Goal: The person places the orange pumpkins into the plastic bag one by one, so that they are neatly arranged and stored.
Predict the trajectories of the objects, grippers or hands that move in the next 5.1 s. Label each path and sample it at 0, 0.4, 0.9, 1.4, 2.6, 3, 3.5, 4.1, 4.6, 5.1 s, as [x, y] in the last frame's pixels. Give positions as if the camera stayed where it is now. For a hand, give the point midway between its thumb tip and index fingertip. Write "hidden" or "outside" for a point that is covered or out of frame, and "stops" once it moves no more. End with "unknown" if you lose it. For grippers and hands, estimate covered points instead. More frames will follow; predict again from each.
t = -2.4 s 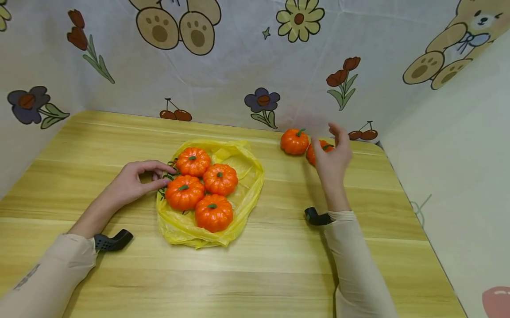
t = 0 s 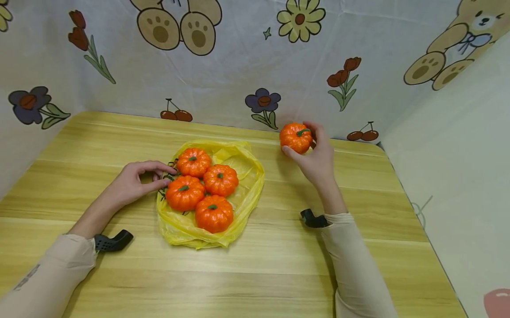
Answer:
small orange pumpkin: [296, 139] [274, 141] [246, 147] [243, 154] [241, 160] stops
right hand: [297, 135] [275, 139] [248, 143] [242, 150] [241, 153] [247, 159] [257, 169] [258, 166] [286, 140] [316, 135]

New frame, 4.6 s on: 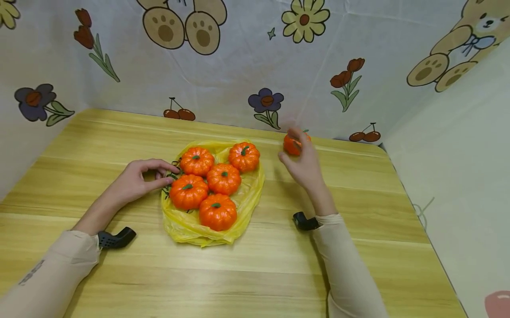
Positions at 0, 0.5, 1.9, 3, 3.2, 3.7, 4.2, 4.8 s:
small orange pumpkin: [296, 143] [296, 143] [297, 145] [278, 171] [267, 173] [252, 182] [246, 192] [245, 200]
right hand: [288, 140] [318, 135] [301, 141] [280, 168] [271, 172] [256, 183] [251, 193] [250, 200]

